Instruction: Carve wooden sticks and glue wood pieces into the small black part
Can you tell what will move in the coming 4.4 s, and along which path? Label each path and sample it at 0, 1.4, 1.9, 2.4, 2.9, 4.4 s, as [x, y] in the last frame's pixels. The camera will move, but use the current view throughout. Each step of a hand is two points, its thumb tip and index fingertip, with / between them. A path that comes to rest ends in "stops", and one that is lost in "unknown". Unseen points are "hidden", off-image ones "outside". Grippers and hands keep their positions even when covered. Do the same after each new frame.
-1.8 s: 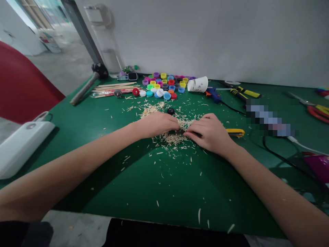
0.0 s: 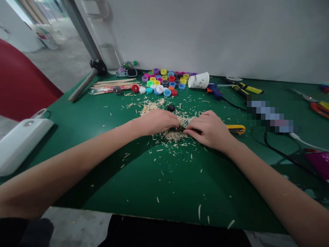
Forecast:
yellow utility knife: [230, 128] [230, 129] [229, 128] [240, 129] [236, 129] [231, 129]
small wooden stick piece: [176, 128] [179, 128] [178, 128] [176, 124] [175, 123] [182, 123]
left hand: [172, 124]/[176, 129] [176, 126]/[180, 131] [175, 127]/[180, 130] [172, 122]/[176, 126] [173, 121]/[181, 121] [181, 124]/[183, 123]
right hand: [185, 131]/[189, 133] [186, 131]/[190, 133] [186, 131]/[190, 134] [192, 127]/[197, 130] [189, 130]/[194, 133] [188, 130]/[191, 131]

